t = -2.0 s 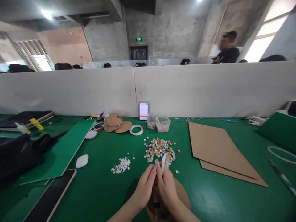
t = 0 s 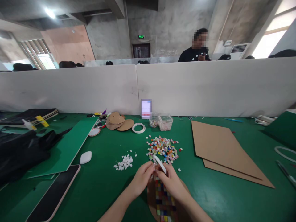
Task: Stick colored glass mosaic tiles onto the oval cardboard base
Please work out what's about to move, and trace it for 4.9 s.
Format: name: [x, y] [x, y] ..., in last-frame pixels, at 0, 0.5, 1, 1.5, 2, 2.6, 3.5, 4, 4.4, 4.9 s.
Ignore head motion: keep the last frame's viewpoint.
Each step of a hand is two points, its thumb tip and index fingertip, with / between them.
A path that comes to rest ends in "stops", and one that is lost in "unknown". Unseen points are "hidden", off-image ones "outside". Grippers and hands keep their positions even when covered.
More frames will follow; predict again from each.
white tape roll: [160, 164] [160, 163] [157, 159] [133, 148] [130, 150] [177, 180] [183, 189] stops
small glass mosaic tile: [154, 165] [154, 164] [151, 166] hidden hidden [165, 180] [167, 194] stops
white tape backing scrap: hidden hidden [133, 154] [122, 150] [123, 149] hidden hidden hidden hidden hidden
left hand: [157, 165]/[152, 173] [156, 164]/[155, 170] [133, 147]/[132, 159] [122, 143]/[120, 155] [124, 144]/[122, 154] [147, 180]/[141, 190] [152, 208]/[157, 216] [153, 210]/[158, 214] [151, 207]/[154, 218] [148, 197]/[151, 207]
right hand: [157, 170]/[156, 174] [157, 168]/[156, 170] [153, 163]/[151, 169] [129, 151]/[130, 157] [129, 156]/[128, 157] [169, 181]/[163, 175] [172, 197]/[168, 186] [172, 197]/[168, 186] [171, 197]/[168, 187] [171, 197]/[168, 188]

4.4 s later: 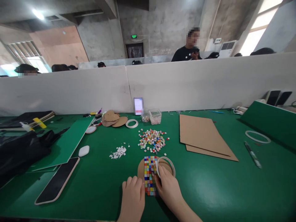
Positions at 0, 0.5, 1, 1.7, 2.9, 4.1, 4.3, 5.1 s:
white tape roll: [166, 168] [165, 168] [166, 167] [167, 167] [172, 140] [157, 138] [156, 138] [161, 137]
left hand: [140, 182]/[143, 190] [138, 176]/[140, 183] [138, 176]/[140, 182] [142, 176]/[143, 180] [139, 152]/[140, 160] [144, 144]/[146, 150] [149, 140]/[153, 143] [149, 137]/[149, 136]
right hand: [156, 174]/[154, 167] [156, 174]/[154, 169] [156, 174]/[154, 166] [156, 173]/[156, 164] [161, 148]/[163, 135] [156, 140]/[153, 139] [153, 140]/[151, 139] [158, 137]/[156, 137]

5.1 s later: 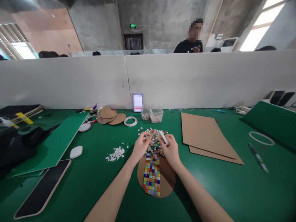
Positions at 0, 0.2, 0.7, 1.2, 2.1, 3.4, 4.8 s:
white tape roll: [164, 138] [171, 135] [172, 138] [169, 136] [170, 135] [179, 136] [173, 139]
left hand: [151, 138]/[151, 136] [150, 141]/[149, 142] [145, 139]/[146, 139] [143, 137]/[143, 136] [143, 137]/[144, 136] [140, 142]/[139, 140] [144, 137]/[147, 132]
right hand: [161, 139]/[158, 138] [167, 136]/[165, 133] [161, 143]/[162, 135] [159, 144]/[162, 133] [164, 139]/[163, 133] [183, 129]/[179, 135] [162, 142]/[160, 136]

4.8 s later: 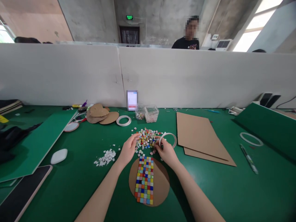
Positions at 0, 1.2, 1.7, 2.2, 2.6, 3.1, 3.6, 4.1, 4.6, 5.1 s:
white tape roll: [168, 141] [170, 143] [171, 141] [171, 139] [172, 138] [171, 140] [171, 144] [169, 139] [161, 144] [160, 143]
left hand: [137, 139]/[141, 134] [144, 145]/[147, 143] [141, 143]/[145, 141] [144, 143]/[147, 141] [157, 156]/[160, 151] [145, 143]/[148, 140] [150, 151]/[150, 141] [143, 145]/[146, 139] [139, 148]/[137, 136] [138, 150]/[138, 138]
right hand: [157, 144]/[154, 138] [157, 152]/[156, 147] [156, 142]/[157, 145] unknown

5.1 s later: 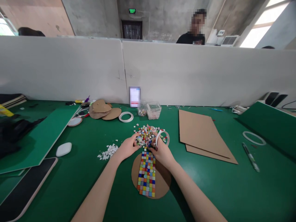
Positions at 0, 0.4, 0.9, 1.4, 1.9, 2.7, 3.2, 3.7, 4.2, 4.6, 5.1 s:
left hand: [141, 145]/[141, 134] [141, 145]/[141, 134] [143, 142]/[143, 133] [144, 142]/[145, 136] [136, 141]/[139, 136] [140, 149]/[142, 146] [144, 141]/[144, 141] [151, 145]/[154, 141] [152, 141]/[151, 148] [152, 141]/[155, 146] [144, 136]/[144, 144]
right hand: [151, 147]/[153, 132] [150, 147]/[150, 133] [149, 148]/[150, 134] [151, 146]/[149, 139] [159, 140]/[157, 132] [158, 140]/[158, 131] [156, 140]/[157, 132] [152, 142]/[152, 134] [154, 141]/[151, 133] [153, 142]/[150, 133] [153, 142]/[153, 132]

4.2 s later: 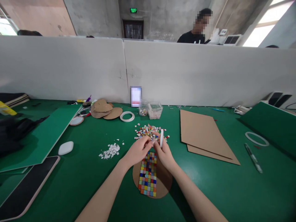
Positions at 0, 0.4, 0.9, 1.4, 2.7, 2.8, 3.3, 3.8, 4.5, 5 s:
left hand: [153, 141]/[152, 148] [153, 141]/[156, 146] [145, 136]/[146, 144] [141, 135]/[140, 143] [150, 144]/[149, 143] [149, 144]/[148, 143] [144, 136]/[145, 139] [146, 138]/[148, 133] [155, 142]/[157, 138] [153, 142]/[155, 137]

